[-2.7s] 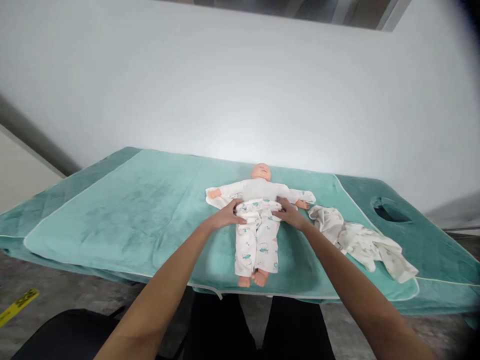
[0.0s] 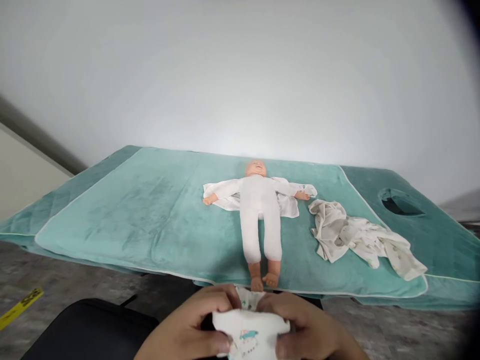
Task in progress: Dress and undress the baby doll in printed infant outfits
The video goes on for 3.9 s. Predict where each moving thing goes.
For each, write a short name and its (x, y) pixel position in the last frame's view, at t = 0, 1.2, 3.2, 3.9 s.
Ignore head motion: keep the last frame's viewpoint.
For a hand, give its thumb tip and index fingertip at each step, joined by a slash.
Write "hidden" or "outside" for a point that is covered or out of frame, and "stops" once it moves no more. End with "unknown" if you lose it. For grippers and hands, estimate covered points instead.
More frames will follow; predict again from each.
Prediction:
baby doll with white cloth body: (259, 200) (259, 202) (181, 175) (181, 175)
white baby pants with teal print: (250, 329) (219, 243) (219, 243) (232, 248)
white baby shirt with teal print: (287, 204) (287, 204) (287, 204) (215, 197)
left hand: (231, 336)/(230, 323) (256, 260)/(246, 240) (160, 216)/(154, 209) (224, 214)/(227, 215)
right hand: (275, 356)/(268, 340) (260, 175)/(259, 177) (246, 172)/(251, 169) (250, 263)/(244, 248)

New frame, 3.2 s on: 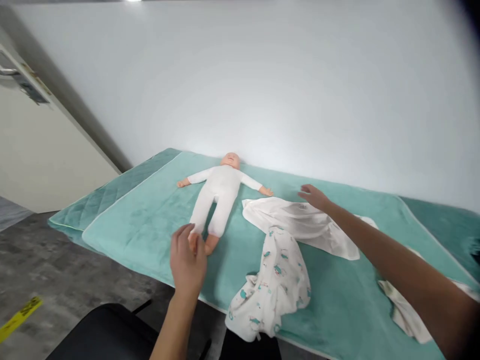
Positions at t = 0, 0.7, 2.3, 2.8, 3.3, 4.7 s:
white baby pants with teal print: (273, 283) (289, 290) hidden hidden hidden outside
white baby shirt with teal print: (300, 222) (267, 218) hidden hidden hidden hidden
cream printed baby shirt: (401, 308) (401, 308) (401, 308) (424, 272) (364, 313) (361, 349)
left hand: (207, 233)/(200, 223) (286, 247)/(281, 243) unknown
right hand: (294, 190)/(298, 186) (327, 327)/(314, 299) outside/(405, 334) (408, 287)/(407, 294) outside outside

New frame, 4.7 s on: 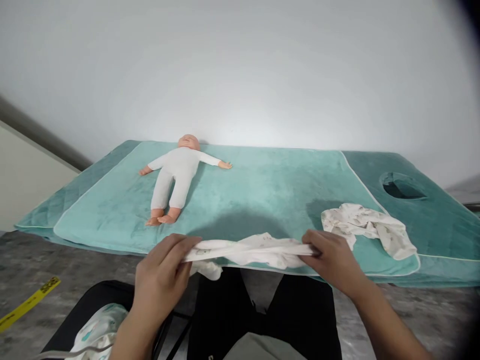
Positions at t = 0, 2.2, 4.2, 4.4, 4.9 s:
cream printed baby shirt: (253, 251) (261, 181) (261, 187) stops
left hand: (191, 253)/(203, 243) (247, 180)/(246, 175) (213, 181)/(210, 182) (214, 177)/(211, 178) (207, 170)/(205, 171)
right hand: (299, 255)/(306, 259) (289, 173)/(294, 168) (309, 181)/(319, 182) (315, 179)/(317, 183) (320, 171)/(320, 174)

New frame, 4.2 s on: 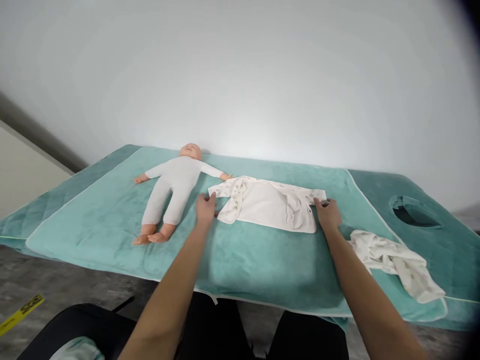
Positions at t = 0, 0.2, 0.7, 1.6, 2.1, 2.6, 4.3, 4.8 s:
baby doll with white cloth body: (178, 179) (178, 179) (178, 179) (178, 179) (178, 179) (178, 179) (176, 165) (274, 199)
left hand: (214, 194)/(211, 194) (215, 189)/(212, 190) (209, 181)/(206, 182) (244, 183)/(246, 181) (248, 173)/(247, 174) (228, 219)/(238, 212) (166, 164)/(171, 166) (269, 202)/(263, 197)
right hand: (317, 199)/(326, 200) (322, 197)/(324, 202) (327, 189)/(327, 192) (286, 189)/(284, 187) (290, 181)/(290, 182) (288, 225)/(283, 217) (189, 158)/(194, 156) (291, 200)/(284, 191)

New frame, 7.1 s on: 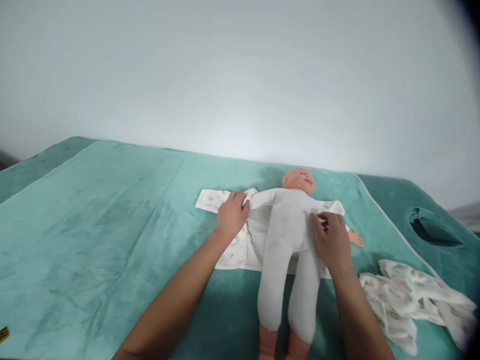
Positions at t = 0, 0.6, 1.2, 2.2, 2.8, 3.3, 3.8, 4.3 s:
baby doll with white cloth body: (293, 227) (272, 222) (262, 235) (258, 228) (260, 236) (258, 234) (259, 240) (242, 229)
cream printed baby shirt: (251, 240) (234, 240) (224, 241) (228, 239) (252, 256) (238, 242) (313, 246) (288, 242)
left hand: (248, 201)/(247, 197) (237, 189)/(241, 190) (245, 189)/(253, 187) (212, 235)/(214, 236) (250, 217)/(245, 209) (227, 208)/(226, 203) (287, 202)/(287, 188) (285, 201)/(291, 198)
right hand: (314, 215)/(315, 213) (284, 232)/(297, 207) (270, 254)/(284, 221) (283, 236)/(281, 210) (284, 231)/(279, 217) (284, 232)/(280, 217) (285, 244)/(278, 219) (298, 222)/(293, 216)

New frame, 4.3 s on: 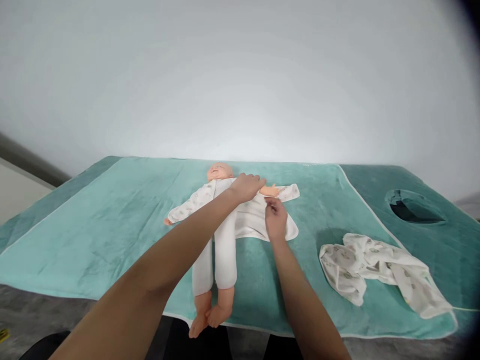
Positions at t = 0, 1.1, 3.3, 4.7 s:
baby doll with white cloth body: (218, 212) (224, 209) (217, 225) (217, 225)
cream printed baby shirt: (253, 220) (258, 216) (221, 213) (221, 213)
cream printed baby pants: (381, 267) (381, 267) (381, 267) outside
left hand: (253, 189)/(260, 187) (268, 198)/(268, 192) (205, 227)/(206, 218) outside
right hand: (265, 205)/(261, 200) (277, 201)/(268, 186) outside outside

